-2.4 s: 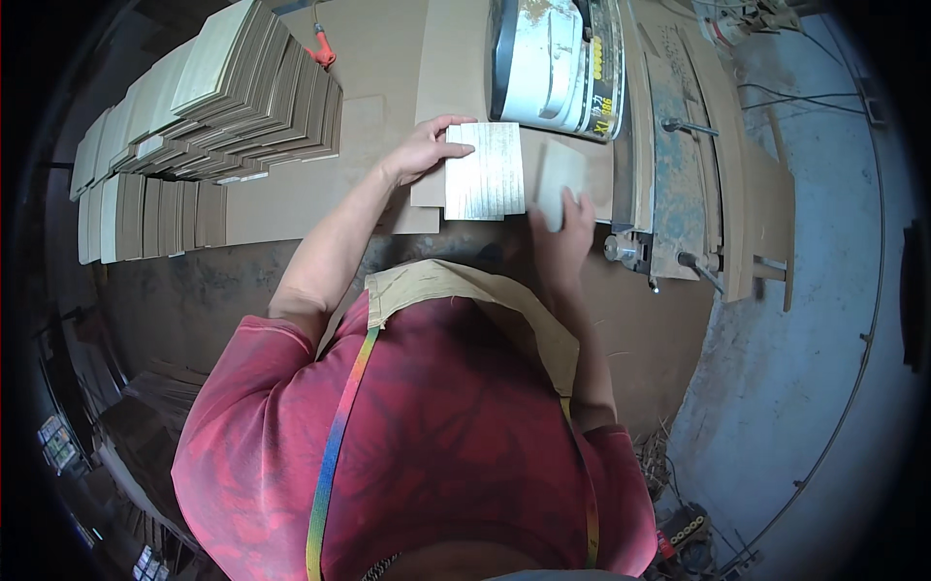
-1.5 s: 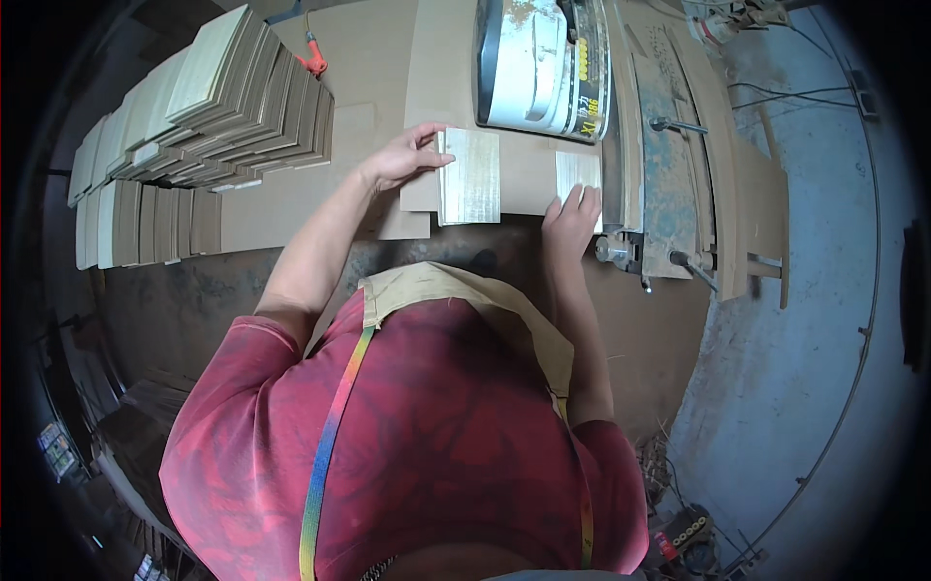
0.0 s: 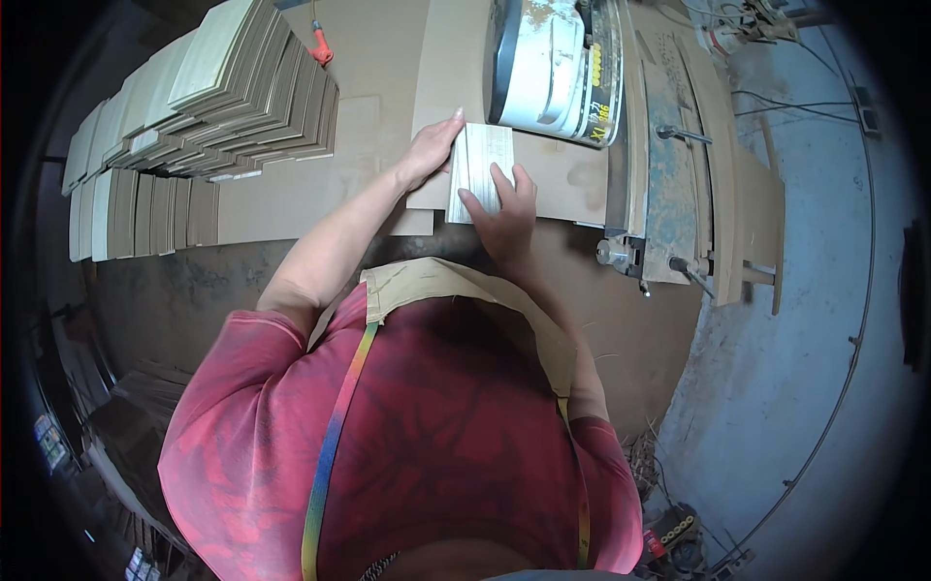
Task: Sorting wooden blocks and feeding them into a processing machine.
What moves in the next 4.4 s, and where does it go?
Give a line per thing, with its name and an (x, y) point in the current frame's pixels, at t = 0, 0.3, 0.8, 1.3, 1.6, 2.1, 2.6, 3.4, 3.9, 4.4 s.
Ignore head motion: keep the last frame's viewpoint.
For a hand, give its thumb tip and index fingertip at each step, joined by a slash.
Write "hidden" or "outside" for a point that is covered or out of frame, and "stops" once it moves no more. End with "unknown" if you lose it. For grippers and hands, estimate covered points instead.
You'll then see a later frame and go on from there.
thin pale wooden board: (492, 166) (577, 192) hidden hidden hidden hidden hidden hidden hidden hidden
thin pale wooden board: hidden hidden (508, 170) (577, 167) hidden hidden hidden hidden hidden hidden
thin pale wooden board: hidden hidden hidden hidden (534, 185) (572, 151) hidden hidden hidden hidden
thin pale wooden board: hidden hidden hidden hidden hidden (494, 161) (575, 163) (576, 156) hidden hidden
thin pale wooden board: hidden hidden hidden hidden hidden hidden hidden hidden (558, 194) (580, 174)
left hand: (470, 145)/(470, 135) (463, 160)/(469, 148) (469, 156)/(463, 139) (468, 152)/(466, 141) (452, 144)/(447, 132) (463, 148)/(458, 135) (470, 151)/(465, 149) (464, 150)/(461, 143) (456, 150)/(453, 141) (474, 153)/(465, 152)
right hand: (472, 197)/(501, 170) (548, 211)/(573, 198) (479, 197)/(510, 170) (519, 161)/(545, 144) (506, 207)/(539, 185) (478, 177)/(503, 153) (550, 162)/(570, 148) (548, 156)/(570, 143) (532, 209)/(557, 193) (477, 195)/(502, 169)

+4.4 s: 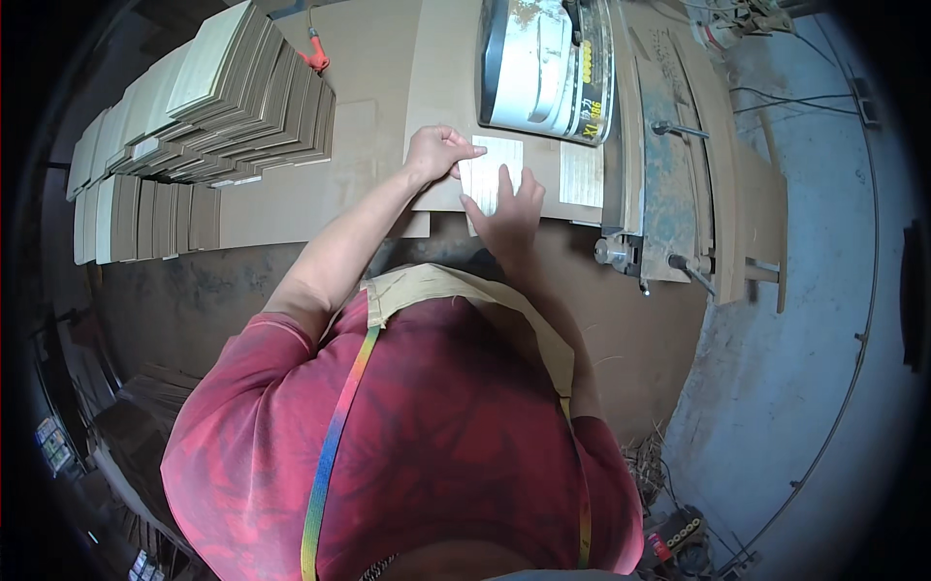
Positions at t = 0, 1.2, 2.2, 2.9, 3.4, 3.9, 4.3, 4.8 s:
small stack of pale wooden boards: (480, 192) (482, 177) (574, 190) hidden hidden hidden hidden hidden
thin pale wooden board: (496, 173) (571, 188) hidden hidden hidden hidden hidden hidden
left hand: (475, 156)/(466, 155) (451, 149)/(449, 147) (517, 176)/(516, 177) (413, 247)/(417, 250) (387, 308)/(393, 312) (338, 335)/(343, 334) (256, 348)/(262, 343) (229, 350)/(236, 347)
right hand: (479, 197)/(503, 171) (550, 208)/(571, 190) (557, 207)/(577, 195) (608, 247)/(605, 244) (501, 225)/(501, 227) (444, 258)/(452, 256) (428, 264)/(434, 265) (403, 291)/(411, 299)

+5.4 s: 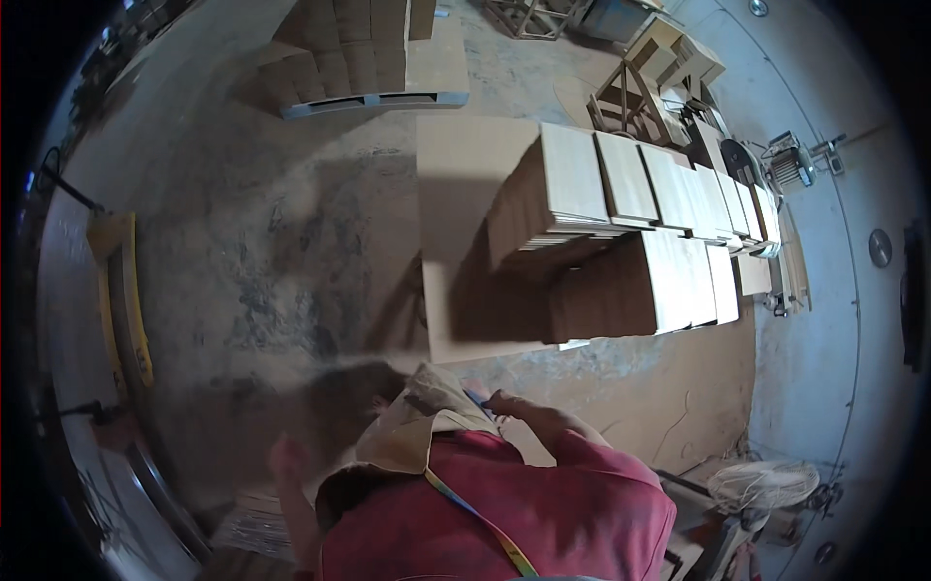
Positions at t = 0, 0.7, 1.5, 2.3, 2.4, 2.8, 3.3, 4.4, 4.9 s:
bundle of pale wooden boards: hidden hidden hidden (708, 113) (708, 113) (708, 113) (708, 113) (691, 137) (705, 134)
left hand: (285, 439)/(291, 440) (289, 396)/(282, 399) (337, 162)/(343, 169) (448, 156)/(440, 156) (479, 157)/(471, 156) (615, 162)/(613, 166) (620, 165)/(611, 165) (609, 183)/(632, 185) (640, 176)/(642, 180)
right hand: (478, 401)/(491, 414) (434, 357)/(442, 362) (462, 299)/(464, 309) (531, 236)/(534, 242) (548, 245)/(552, 250) (609, 239)/(603, 242) (635, 205)/(623, 209) (641, 190)/(640, 211) (666, 197)/(669, 216)

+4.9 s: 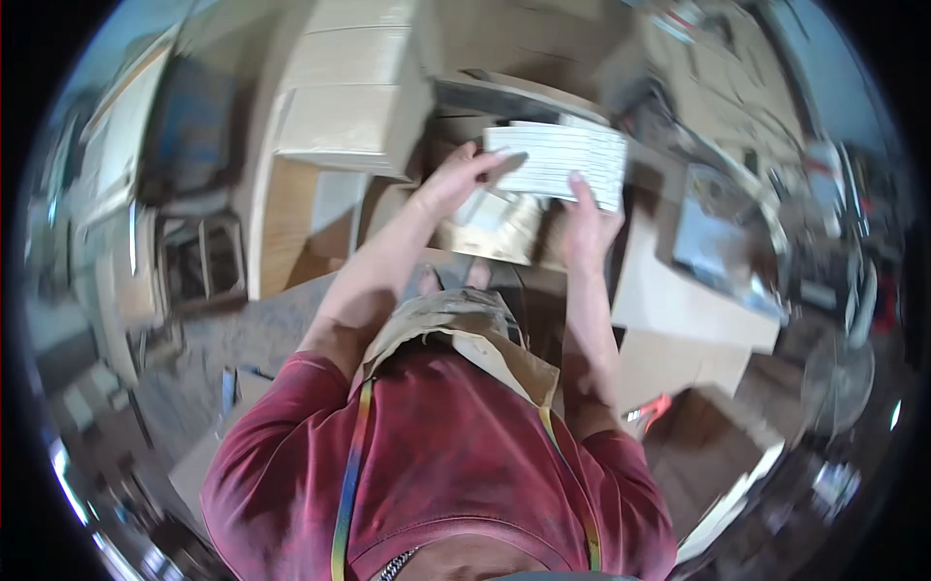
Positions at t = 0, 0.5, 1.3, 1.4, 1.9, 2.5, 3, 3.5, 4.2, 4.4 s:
bundle of pale wooden boards: (554, 161) (654, 271) (601, 272) (558, 272) (390, 260) (368, 236) (332, 219) (313, 242) stops
thick bundle of pale wooden boards: (487, 212) (487, 212) (487, 212) (487, 212) (487, 212) (487, 212) (487, 212) (454, 200) (476, 216) (485, 222)
left hand: (497, 169)/(488, 144) (605, 256)/(614, 204) (550, 259)/(556, 219) (521, 246)/(517, 216) (411, 238)/(425, 219) (420, 258)/(428, 253) (361, 238)/(383, 249) (433, 292)/(438, 297) (447, 235)/(461, 242) (448, 250)/(454, 250)
right hand: (558, 172)/(576, 163) (622, 285)/(644, 263) (599, 292)/(620, 260) (578, 271)/(585, 240) (499, 203)/(492, 186) (458, 246)/(453, 238) (411, 243)/(431, 230) (477, 187)/(491, 165) (534, 228)/(530, 216) (539, 228)/(535, 216)

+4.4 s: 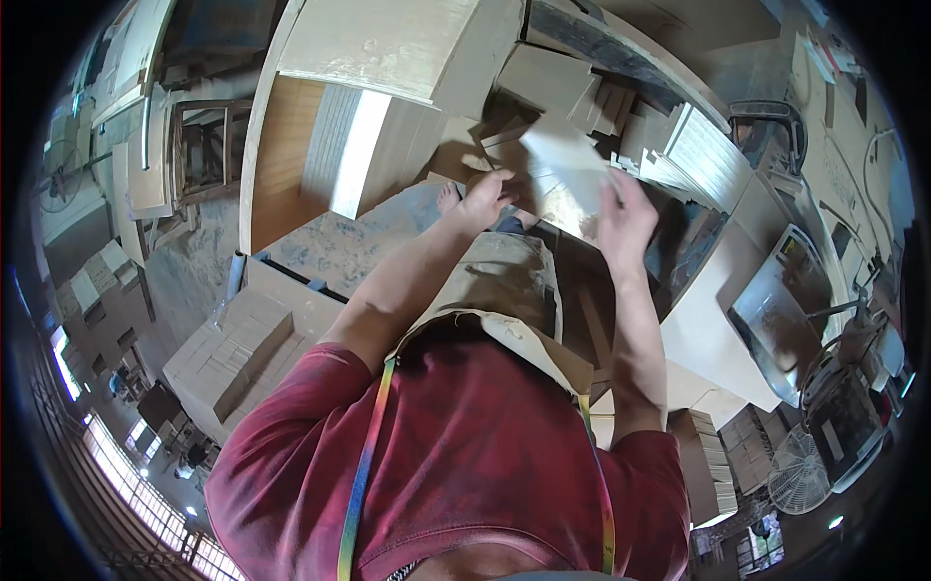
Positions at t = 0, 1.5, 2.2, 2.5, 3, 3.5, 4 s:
thick bundle of pale wooden boards: (554, 167) (494, 152) (555, 95) (542, 92) (536, 85) (542, 101) (513, 170)
left hand: (499, 169)/(505, 170) (484, 188)/(495, 187) (542, 127)/(553, 141) (508, 85)/(537, 97) (501, 83)/(528, 93) (510, 96)/(530, 102) (497, 168)/(514, 172)
right hand: (604, 187)/(604, 173) (511, 186)/(519, 173) (571, 102)/(579, 73) (547, 91)/(593, 73) (556, 97)/(610, 106) (546, 142)/(591, 146) (541, 192)/(578, 180)

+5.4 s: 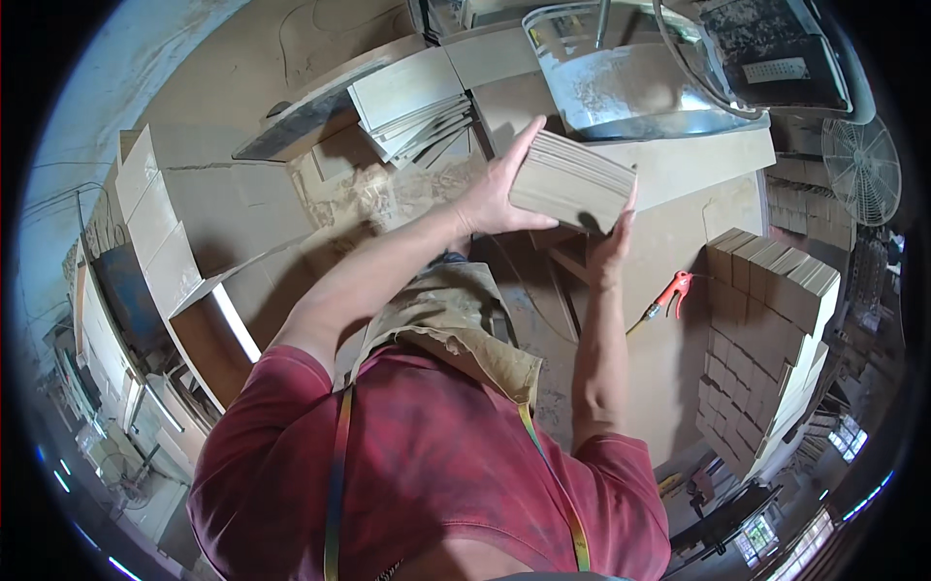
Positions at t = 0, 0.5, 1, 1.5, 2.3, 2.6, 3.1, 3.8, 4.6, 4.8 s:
thick bundle of pale wooden boards: (572, 183) (550, 186) (558, 181) (505, 214) (232, 337) (213, 363) (206, 370) stops
few thin wooden boards: (343, 150) (343, 150) (343, 150) (343, 150) (343, 150) (343, 150) (343, 150) (369, 177) (338, 270) (300, 296)
left hand: (544, 219)/(532, 115) (539, 215)/(520, 115) (538, 168)/(522, 114) (534, 214)/(480, 157) (320, 303)/(329, 286) (304, 321)/(318, 304) (373, 359)/(385, 348) (446, 347)/(435, 339) (454, 274)/(416, 248) (454, 261)/(409, 215)
right hand: (562, 204)/(606, 152) (617, 216)/(620, 167) (573, 217)/(621, 156) (579, 201)/(578, 146) (316, 235)/(343, 237) (299, 276)/(352, 270) (462, 195)/(464, 203) (385, 179)/(389, 150) (408, 227)/(413, 213) (412, 221)/(406, 213)

